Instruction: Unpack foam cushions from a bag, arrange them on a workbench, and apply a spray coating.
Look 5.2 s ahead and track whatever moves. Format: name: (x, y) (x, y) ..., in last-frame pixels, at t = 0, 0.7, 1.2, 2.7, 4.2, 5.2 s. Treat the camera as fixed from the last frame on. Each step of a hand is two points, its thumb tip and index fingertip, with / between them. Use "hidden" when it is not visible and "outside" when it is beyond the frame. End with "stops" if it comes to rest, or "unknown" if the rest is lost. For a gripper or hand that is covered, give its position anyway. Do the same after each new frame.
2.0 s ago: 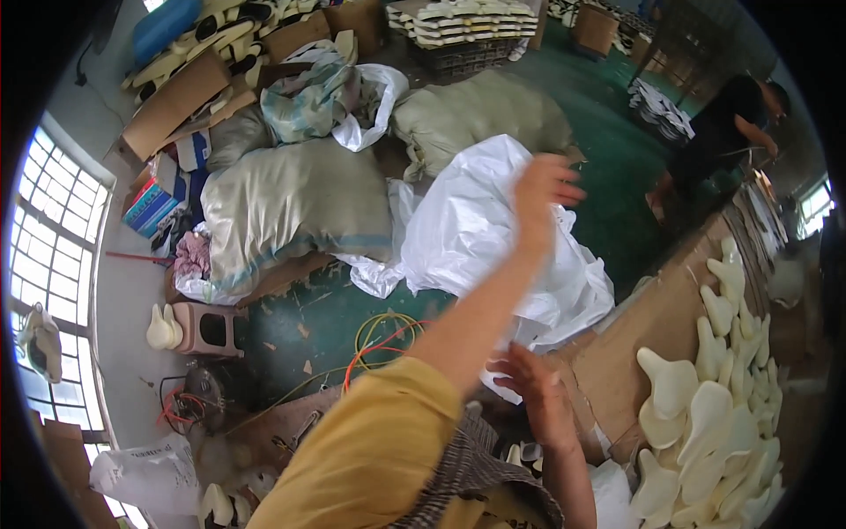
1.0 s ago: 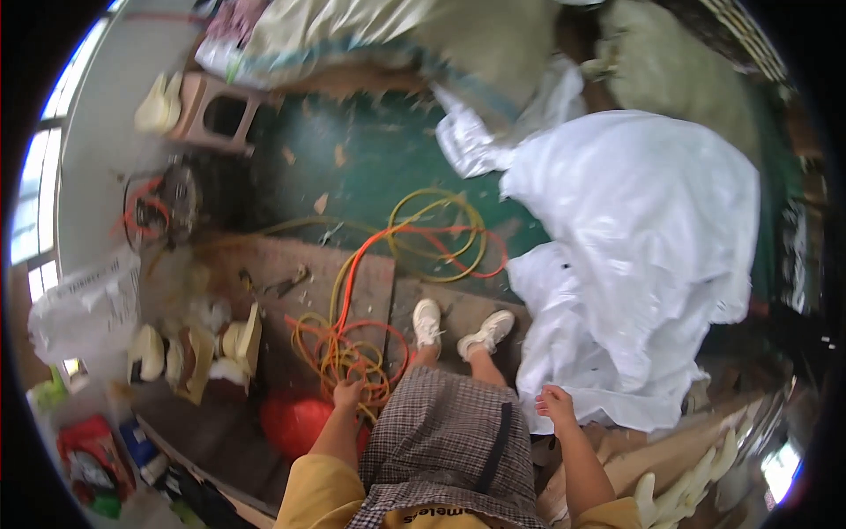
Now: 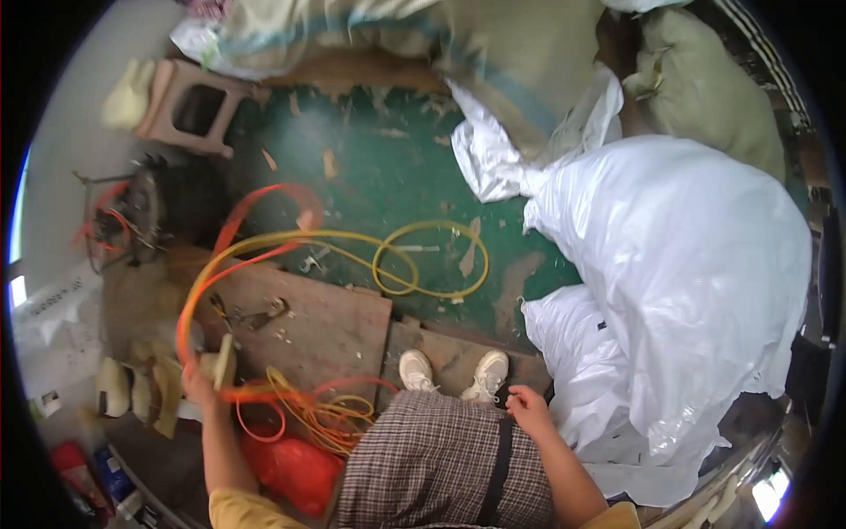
orange and yellow hoses: (211, 311) (197, 352) (361, 475) stops
olive green sack of foam cushions: (707, 93) (707, 93) (707, 93) (715, 127) (637, 93) (639, 103)
left hand: (191, 357)/(197, 355) (179, 418)/(183, 415) (163, 223)/(170, 228) outside outside outside
right hand: (510, 400)/(509, 391) (617, 375)/(614, 366) (652, 176)/(641, 178) (686, 129)/(685, 127) (770, 173)/(766, 184) (779, 159)/(785, 191)

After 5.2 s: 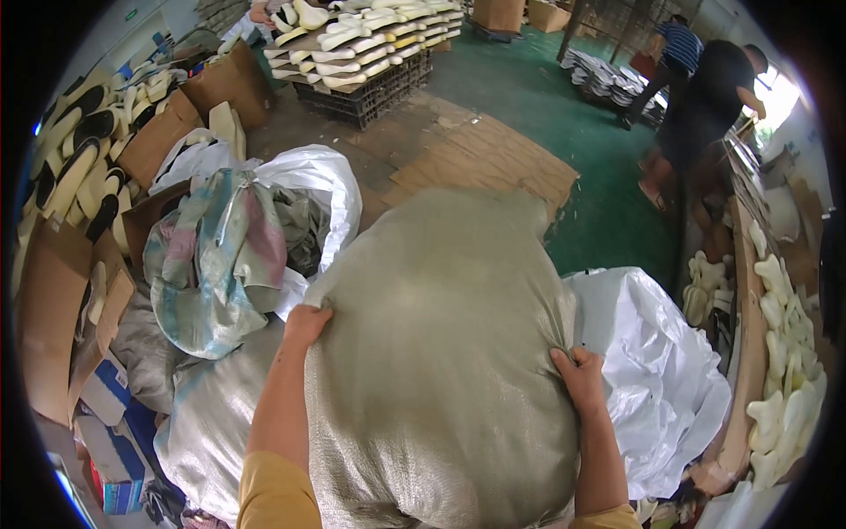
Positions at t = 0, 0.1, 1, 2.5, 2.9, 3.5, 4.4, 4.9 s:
olive green sack of foam cushions: (443, 357) (445, 360) (588, 514) (745, 475) (709, 450) (764, 483) hidden (732, 475)
left hand: (333, 316)/(320, 316) (319, 299)/(310, 301) outside (778, 421)/(776, 419) outside outside unknown
right hand: (554, 354)/(577, 373) (553, 352)/(575, 371) outside (674, 517)/(669, 509) outside/(617, 523) outside (718, 510)/(718, 502) unknown

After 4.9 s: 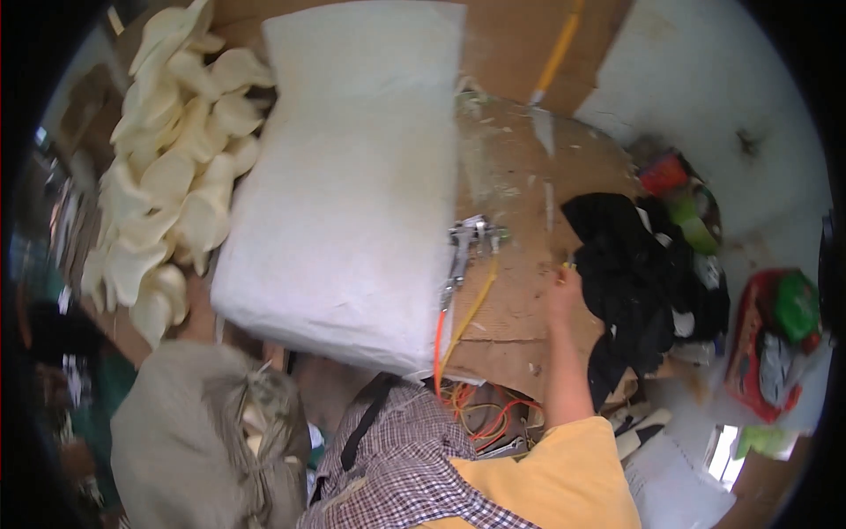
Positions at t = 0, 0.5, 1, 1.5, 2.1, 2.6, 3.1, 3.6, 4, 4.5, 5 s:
olive green sack of foam cushions: (205, 436) (216, 468) (222, 472) (152, 460) (74, 442) (128, 405) (104, 398) (105, 417) (111, 429) (119, 434) (148, 442)
yellow utility knife: (568, 267) (480, 233) (305, 388) (269, 337) (98, 378) (219, 284) (154, 356) (159, 386) (189, 356) (209, 335) (174, 393)
left hand: (219, 367)/(225, 367) outside (306, 438)/(312, 434) (145, 421)/(172, 440) unknown
right hand: (556, 272)/(560, 268) (470, 232)/(474, 215) (326, 403)/(296, 390) (272, 368)/(266, 343) (97, 382)/(91, 366) (223, 299)/(218, 287) (166, 344)/(143, 341) (173, 369)/(148, 365) (190, 364)/(174, 348) (218, 337)/(209, 325) (180, 404)/(168, 387)

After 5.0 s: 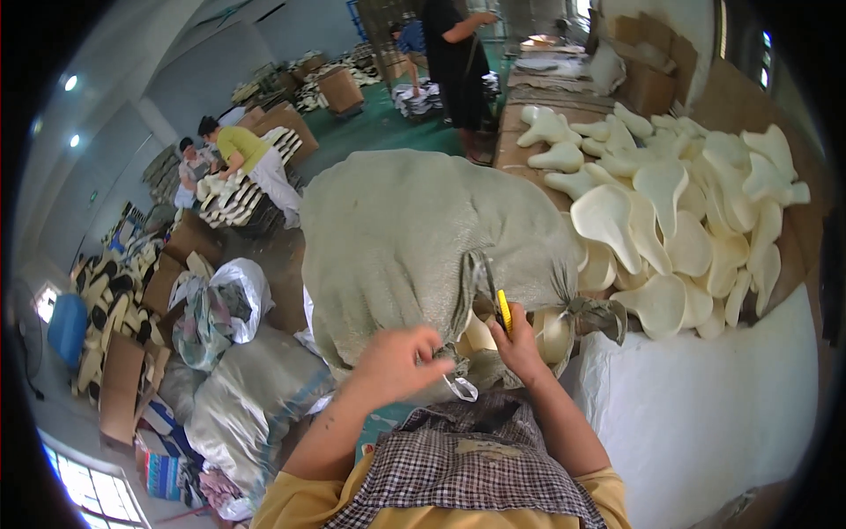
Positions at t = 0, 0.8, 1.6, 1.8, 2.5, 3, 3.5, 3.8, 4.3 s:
olive green sack of foam cushions: (430, 264) (404, 292) (436, 289) (432, 282) (450, 268) (452, 264) (479, 272) (483, 256) (475, 243)
yellow utility knife: (504, 311) (516, 390) (646, 357) (728, 458) outside stops
left hand: (442, 369)/(435, 343) (491, 414)/(495, 421) (252, 307)/(273, 322) (255, 300)/(278, 316) (381, 291)/(395, 266) (427, 206)/(449, 178) (518, 203)/(519, 208) (481, 213)/(490, 222) (465, 162)/(480, 146)
right hand: (495, 322)/(508, 303) (524, 412)/(513, 378) (640, 366)/(637, 361) (713, 464)/(724, 460) (408, 361)/(448, 304) (545, 330)/(565, 325) (565, 342)/(565, 341) (569, 332)/(568, 332) (546, 332)/(548, 317)

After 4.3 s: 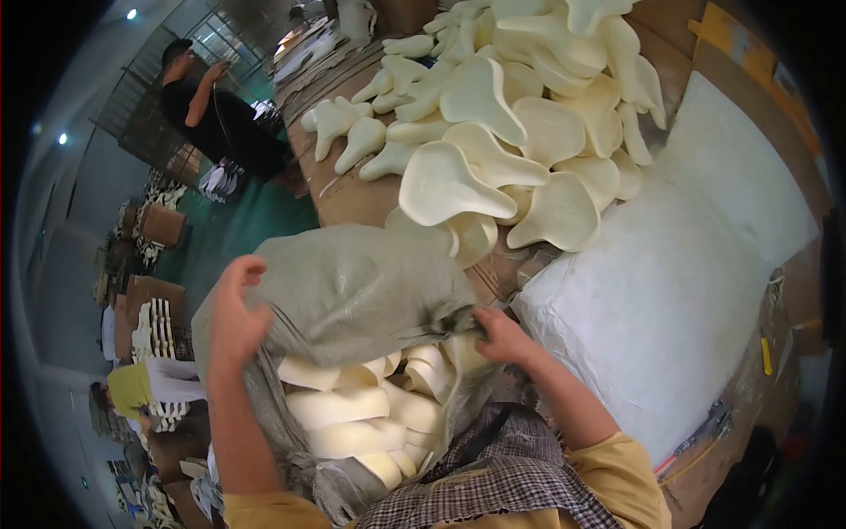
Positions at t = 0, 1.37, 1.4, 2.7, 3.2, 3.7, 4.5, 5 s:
olive green sack of foam cushions: (344, 344) (375, 321) (369, 324) (392, 333) (382, 346) (401, 346) (343, 354) (349, 376)
stack of cream foam cushions: hidden hidden hidden (712, 294) (739, 288) stops
stack of cream foam cushions: hidden hidden hidden (498, 368) (498, 368) (498, 368) (611, 335) (779, 344)
left hand: (259, 300)/(258, 266) (295, 210)/(300, 203) (279, 203)/(283, 197) (314, 216)/(319, 212) (294, 214)/(295, 212) (326, 223)/(326, 212) (280, 234)/(281, 229) (278, 237)/(279, 228)
right hand: (482, 336)/(473, 319) (526, 277)/(528, 269) (524, 275)/(525, 264) (737, 279)/(757, 270) (748, 375)/(762, 369) (691, 346)/(697, 328) (684, 293)/(698, 236) (536, 364)/(523, 327)

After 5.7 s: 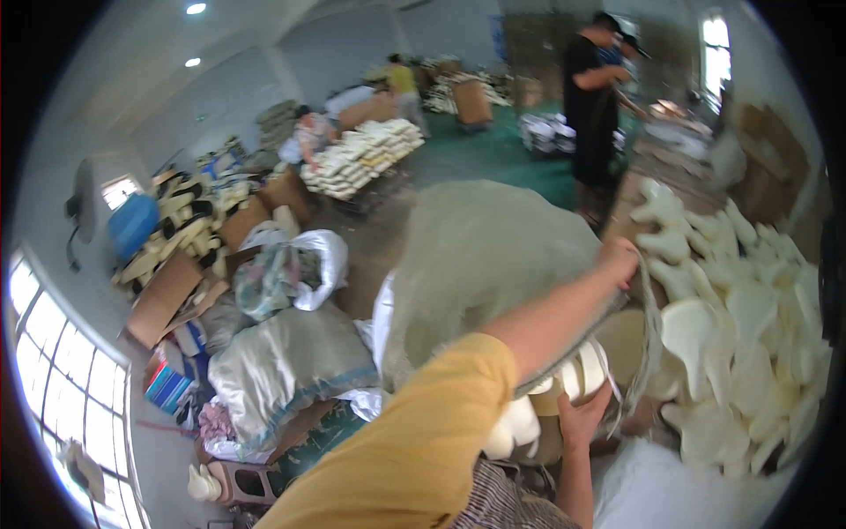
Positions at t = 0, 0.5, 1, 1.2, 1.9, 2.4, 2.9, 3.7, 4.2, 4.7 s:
olive green sack of foam cushions: (502, 291) (536, 325) (542, 335) (536, 337) (546, 337) (552, 346) (565, 353) (554, 324) (534, 318) (543, 333)
stack of cream foam cushions: hidden (548, 431) (552, 431) (583, 445) hidden hidden hidden hidden hidden hidden
stack of cream foam cushions: hidden hidden hidden hidden (577, 394) (576, 422) hidden hidden hidden hidden
stack of cream foam cushions: hidden hidden hidden hidden hidden hidden (552, 426) (492, 405) (596, 439) (753, 494)
left hand: (634, 257)/(636, 256) (637, 255)/(641, 255) (628, 253)/(628, 252) (602, 237)/(605, 237) (624, 246)/(629, 247) (602, 238)/(605, 236) (642, 255)/(644, 255) (583, 225)/(587, 223) (584, 223)/(584, 221) (610, 229)/(613, 229)

